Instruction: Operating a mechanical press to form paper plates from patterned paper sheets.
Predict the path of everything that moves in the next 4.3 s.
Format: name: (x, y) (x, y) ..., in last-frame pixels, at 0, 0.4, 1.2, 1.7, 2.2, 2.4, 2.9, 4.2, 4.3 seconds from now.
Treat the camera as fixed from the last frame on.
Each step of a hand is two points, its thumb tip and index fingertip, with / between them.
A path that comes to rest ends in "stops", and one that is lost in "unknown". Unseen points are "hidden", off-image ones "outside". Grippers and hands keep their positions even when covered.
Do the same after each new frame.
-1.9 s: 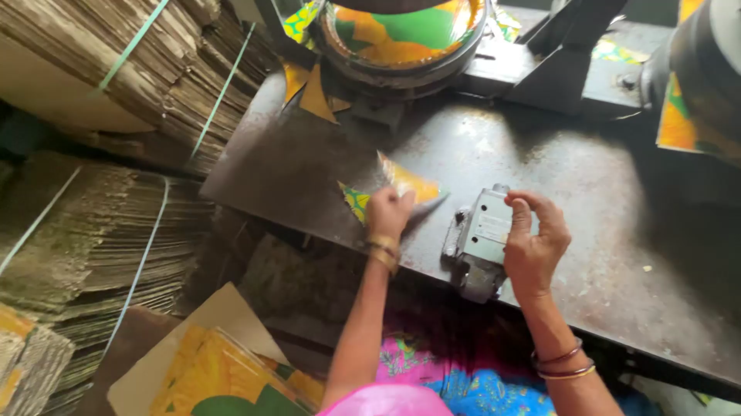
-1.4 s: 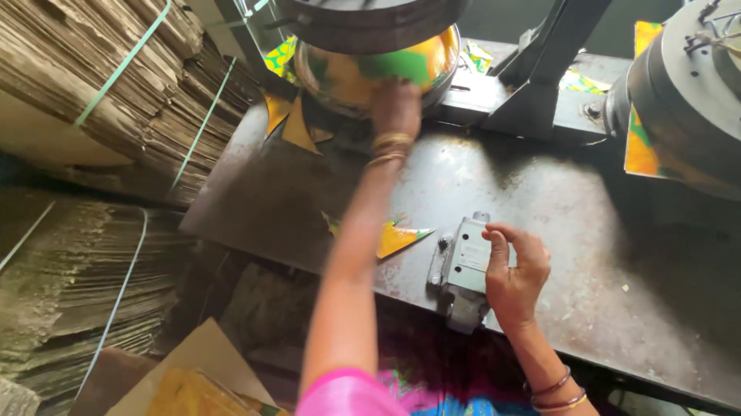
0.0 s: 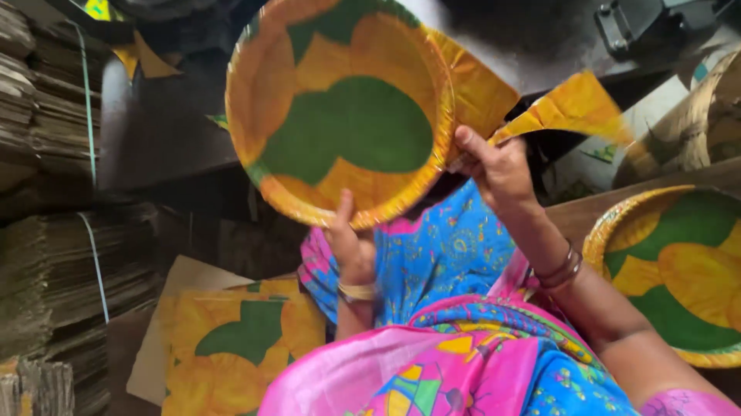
yellow and green paper plate: (339, 111) (316, 119) (116, 6) outside outside stops
orange paper trim with pointed corners: (575, 107) (528, 109) outside outside outside outside outside outside outside
black-handled valve lever: hidden hidden (355, 108) (355, 108) (355, 108) (355, 108) (355, 108) (310, 146) (310, 144)
left hand: (345, 199)/(342, 195) (327, 195)/(320, 186) (106, 63)/(101, 70) (192, 97)/(192, 96) (216, 102)/(217, 106) (215, 102)/(215, 105) (211, 107)/(200, 107) (252, 148)/(237, 145) (262, 158)/(248, 154)
right hand: (464, 133)/(459, 120) (442, 118)/(440, 106) outside outside outside outside outside (261, 150)/(275, 147) (259, 148)/(274, 145)

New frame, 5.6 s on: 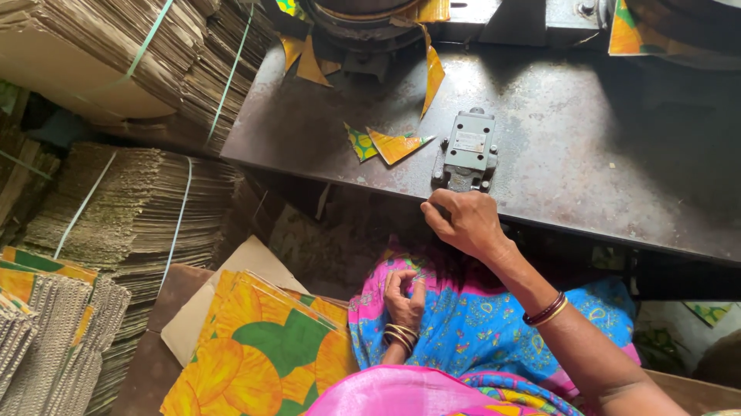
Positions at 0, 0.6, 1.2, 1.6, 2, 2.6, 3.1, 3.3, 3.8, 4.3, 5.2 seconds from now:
orange paper trim with pointed corners: (434, 72) (434, 72) (434, 72) (434, 72) (434, 72) (434, 72) (456, 30) (485, 44) (450, 99) (445, 107) (445, 107)
black-handled valve lever: (449, 210) (450, 211) (451, 210) (468, 136) (478, 117) (463, 148) (494, 158) (502, 152) (462, 182) (471, 224) (491, 174)
left hand: (420, 280)/(415, 276) (420, 280)/(415, 275) (421, 279)/(416, 275) (422, 282)/(416, 277) (421, 282)/(416, 277) (404, 231)/(399, 229) (449, 45)/(441, 58) (465, 112)/(454, 119) (389, 130)/(380, 126) (378, 134)/(374, 133) (365, 194)/(361, 196)
right hand: (424, 206)/(437, 209) (425, 206)/(438, 210) (426, 205)/(439, 208) (456, 126)/(457, 124) (469, 107)/(463, 104) (454, 140)/(448, 134) (483, 151)/(478, 142) (488, 145)/(483, 138) (476, 190)/(470, 190) (452, 224)/(450, 216) (475, 168)/(473, 163)

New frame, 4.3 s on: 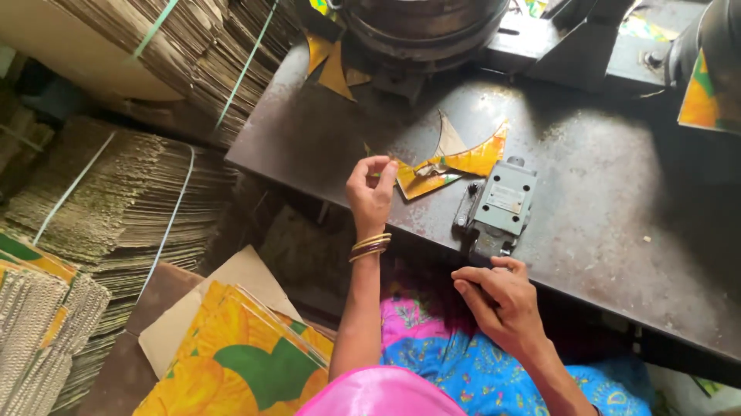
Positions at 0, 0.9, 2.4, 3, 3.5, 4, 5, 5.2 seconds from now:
yellow and green paper plate: hidden hidden (425, 9) (420, 24) (459, 209) outside outside hidden
black-handled valve lever: (480, 289) (515, 240) (536, 173) (533, 168) (511, 167) (489, 166) stops
left hand: (394, 163)/(390, 160) (368, 220)/(363, 221) (456, 83)/(451, 53) (411, 93)/(422, 68) (377, 287)/(391, 291) (593, 374)/(599, 376) (360, 306)/(351, 296) (178, 354)/(127, 367)
right hand: (459, 284)/(458, 275) (495, 226)/(493, 220) (525, 151)/(523, 145) (524, 145)/(519, 140) (627, 245)/(618, 200) outside (664, 334)/(698, 324) (326, 334)/(330, 314)

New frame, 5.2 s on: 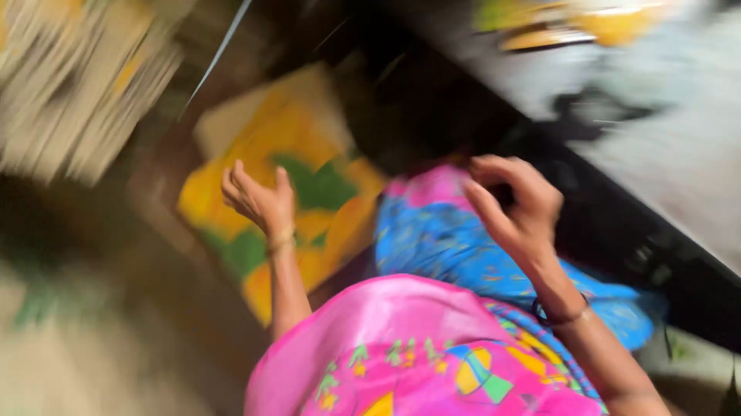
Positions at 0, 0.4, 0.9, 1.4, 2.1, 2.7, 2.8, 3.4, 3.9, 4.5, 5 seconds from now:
yellow and green patterned sheet: (289, 208) (308, 193) (277, 140) outside outside outside outside stops
black-handled valve lever: (707, 70) (707, 70) (707, 70) (707, 70) (707, 70) (707, 70) (707, 70) (653, 83) (620, 111) (601, 120) (604, 124)
left hand: (280, 169)/(237, 161) (292, 246)/(258, 246) (227, 206)/(219, 192) outside outside outside outside (698, 95)/(663, 104) (658, 131)/(613, 136) (650, 134)/(607, 141) (647, 137)/(608, 141)
right hand: (469, 183)/(480, 165) (382, 203)/(389, 180) (416, 150)/(420, 130) outside outside outside outside (726, 190)/(724, 181) (697, 226)/(702, 216) (554, 256)/(562, 239) (555, 257)/(565, 242)

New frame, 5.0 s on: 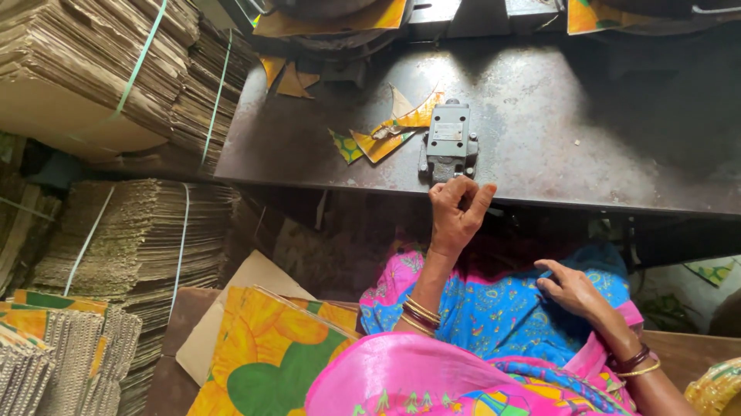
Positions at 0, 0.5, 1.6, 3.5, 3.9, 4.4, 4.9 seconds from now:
yellow and green paper trim frame: (584, 18) (584, 18) (584, 18) (584, 18) (584, 18) (584, 18) (652, 58)
black-handled valve lever: (459, 199) (459, 198) (455, 176) (494, 138) stops
left hand: (495, 186)/(475, 204) (495, 187)/(477, 197) (483, 182)/(456, 155) (583, 201)/(574, 175) (619, 198)/(615, 182) (564, 48)/(555, 55) (575, 60)/(569, 83)

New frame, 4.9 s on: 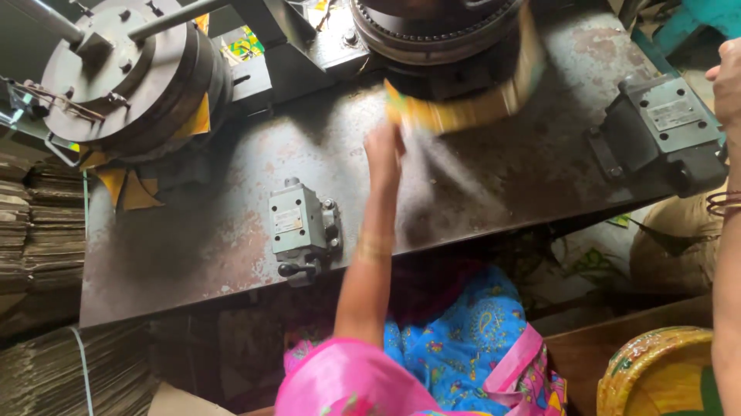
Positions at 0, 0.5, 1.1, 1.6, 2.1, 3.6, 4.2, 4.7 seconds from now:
yellow and green paper plate: hidden hidden hidden (453, 26) (477, 5) outside hidden hidden
black-handled valve lever: (732, 69) (739, 59) (738, 73) (720, 79) outside hidden hidden hidden
left hand: (392, 119)/(397, 141) outside (517, 221)/(514, 219) (500, 218)/(483, 194) (520, 33)/(517, 27) outside outside outside
right hand: (731, 54)/(728, 49) (715, 64)/(701, 68) (709, 65)/(700, 63) (700, 63)/(698, 70) (701, 67)/(700, 76) outside outside/(281, 412) outside

